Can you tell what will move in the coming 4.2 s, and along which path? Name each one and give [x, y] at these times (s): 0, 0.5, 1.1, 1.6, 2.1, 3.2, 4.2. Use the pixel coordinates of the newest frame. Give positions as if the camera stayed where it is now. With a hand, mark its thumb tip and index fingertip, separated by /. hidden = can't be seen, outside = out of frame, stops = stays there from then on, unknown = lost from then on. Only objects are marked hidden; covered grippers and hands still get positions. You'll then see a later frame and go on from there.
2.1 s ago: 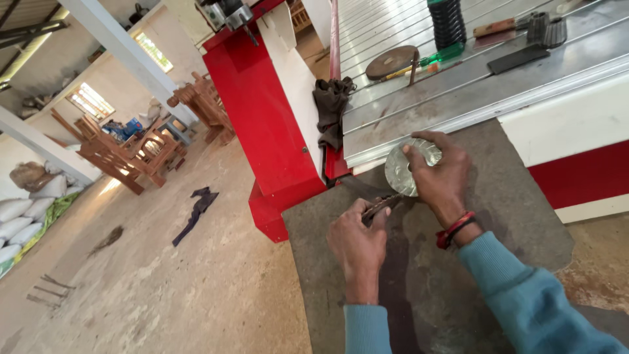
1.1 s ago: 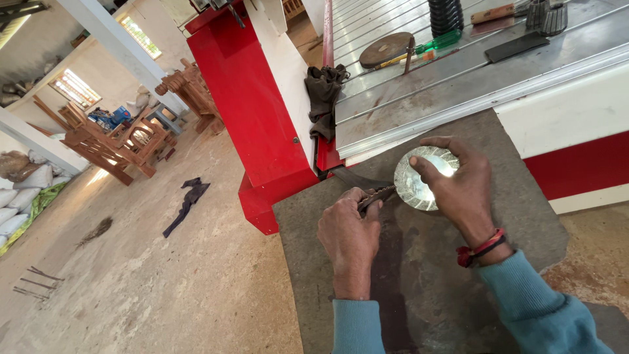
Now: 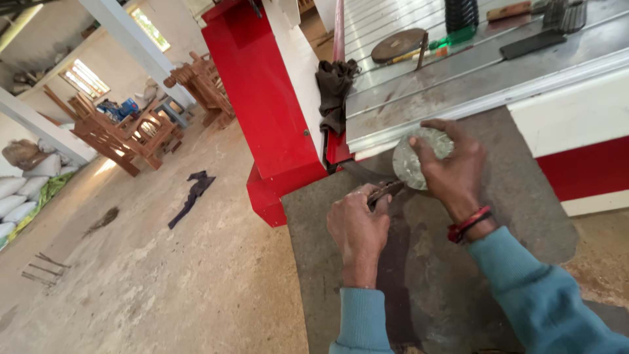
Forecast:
shiny silver grinding disc: [424, 158] [436, 173] [430, 159] [438, 172] [423, 157] [435, 164] [430, 159]
right hand: [416, 140]/[427, 126] [427, 154]/[438, 137] [422, 139]/[434, 124] [433, 154]/[442, 138] [416, 137]/[425, 122] [427, 141]/[438, 126] [423, 137]/[434, 126]

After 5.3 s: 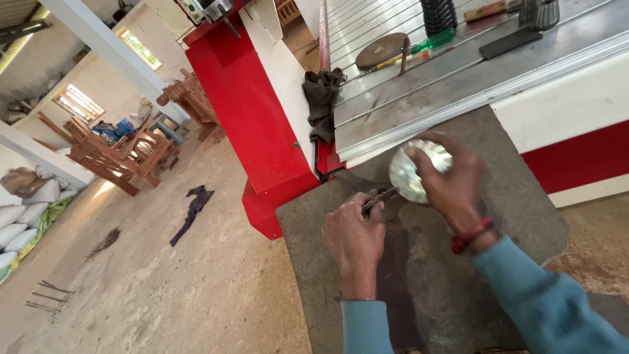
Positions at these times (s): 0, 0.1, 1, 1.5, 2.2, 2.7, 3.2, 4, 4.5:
shiny silver grinding disc: [421, 171] [425, 175] [424, 172] [420, 165] [421, 171] [429, 174] [471, 144] [432, 182] [431, 184]
right hand: [411, 148]/[421, 132] [416, 155]/[426, 143] [414, 146]/[424, 132] [413, 144]/[421, 132] [413, 150]/[422, 139] [422, 149]/[429, 135] [473, 119]/[479, 112] [416, 166]/[426, 148] [415, 169]/[423, 153]

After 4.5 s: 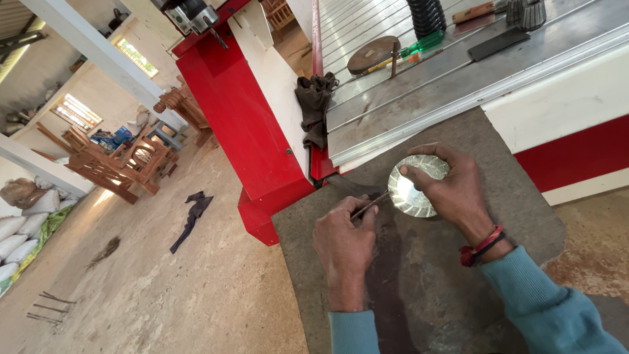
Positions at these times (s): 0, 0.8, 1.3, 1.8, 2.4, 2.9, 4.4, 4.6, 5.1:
shiny silver grinding disc: [420, 185] [440, 173] [434, 176] [422, 183] [419, 184] [410, 149] [404, 175] [404, 181] [395, 164]
small dark toothed saw blade: [368, 206] [369, 211] [358, 208] [360, 208] [361, 205] [356, 209] [352, 206] [353, 206] [357, 207]
left hand: [371, 213]/[367, 210] [376, 216]/[363, 204] [367, 211]/[358, 196] [366, 210]/[357, 199] [369, 210]/[360, 204] [365, 211]/[358, 201] [360, 208]/[351, 205] stops
right hand: [403, 171]/[411, 155] [422, 155]/[432, 138] [417, 160]/[426, 144] [405, 168]/[414, 151] [403, 170]/[412, 153] [393, 137]/[398, 117] [386, 164]/[393, 142] [387, 170]/[395, 149] [381, 151]/[392, 133]

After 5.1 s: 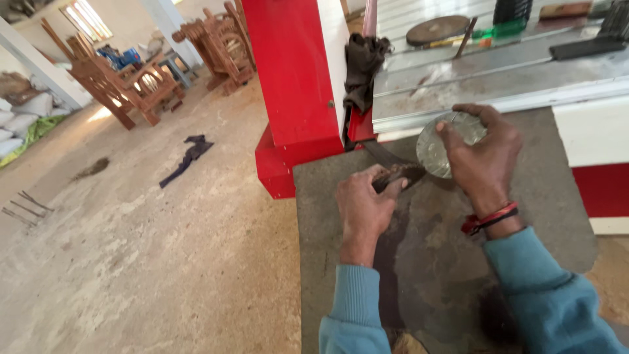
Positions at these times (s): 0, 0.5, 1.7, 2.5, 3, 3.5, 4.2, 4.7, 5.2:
shiny silver grinding disc: [451, 145] [455, 161] [453, 152] [457, 155] [448, 147] [456, 156] [454, 155] [450, 150] [457, 152]
right hand: [442, 127]/[459, 112] [448, 140]/[464, 124] [447, 131]/[461, 116] [452, 132]/[467, 119] [443, 128]/[458, 114] [453, 131]/[467, 117] [452, 134]/[464, 122] [446, 126]/[459, 113] [454, 129]/[467, 117]

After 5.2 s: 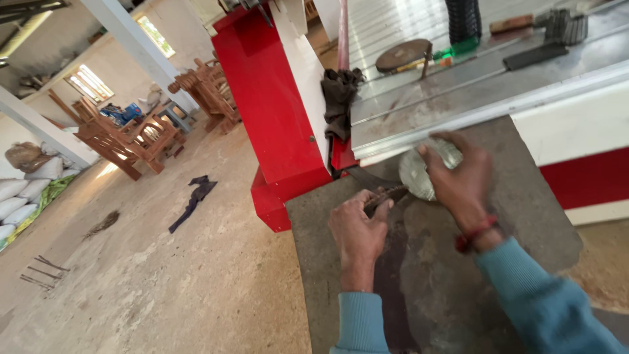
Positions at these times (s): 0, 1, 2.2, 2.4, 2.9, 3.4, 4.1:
shiny silver grinding disc: [430, 168] [429, 171] [423, 165] [429, 166] [421, 164] [437, 180] [431, 172]
right hand: [423, 147]/[433, 135] [420, 147]/[431, 134] [418, 143]/[427, 133] [424, 147]/[432, 135] [416, 146]/[425, 135] [432, 157]/[440, 147] [422, 149]/[434, 136]

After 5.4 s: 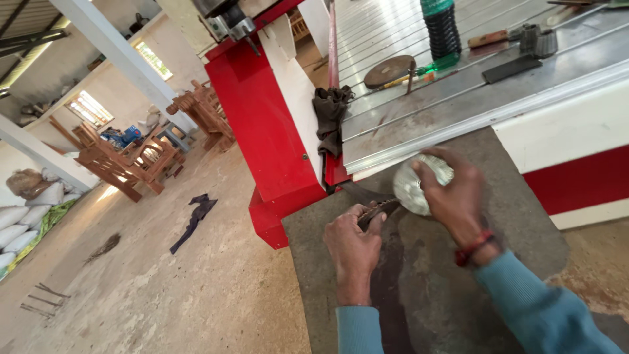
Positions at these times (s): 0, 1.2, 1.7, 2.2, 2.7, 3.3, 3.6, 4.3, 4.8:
shiny silver grinding disc: [424, 184] [415, 180] [410, 175] [427, 184] [407, 167] [419, 179] [418, 183] [426, 184] [417, 179]
right hand: [415, 162]/[425, 150] [408, 161]/[416, 151] [402, 156]/[410, 146] [420, 160]/[431, 149] [401, 147]/[409, 136] [411, 158]/[420, 144] [409, 161]/[417, 149] [418, 163]/[426, 150] [410, 158]/[418, 145]

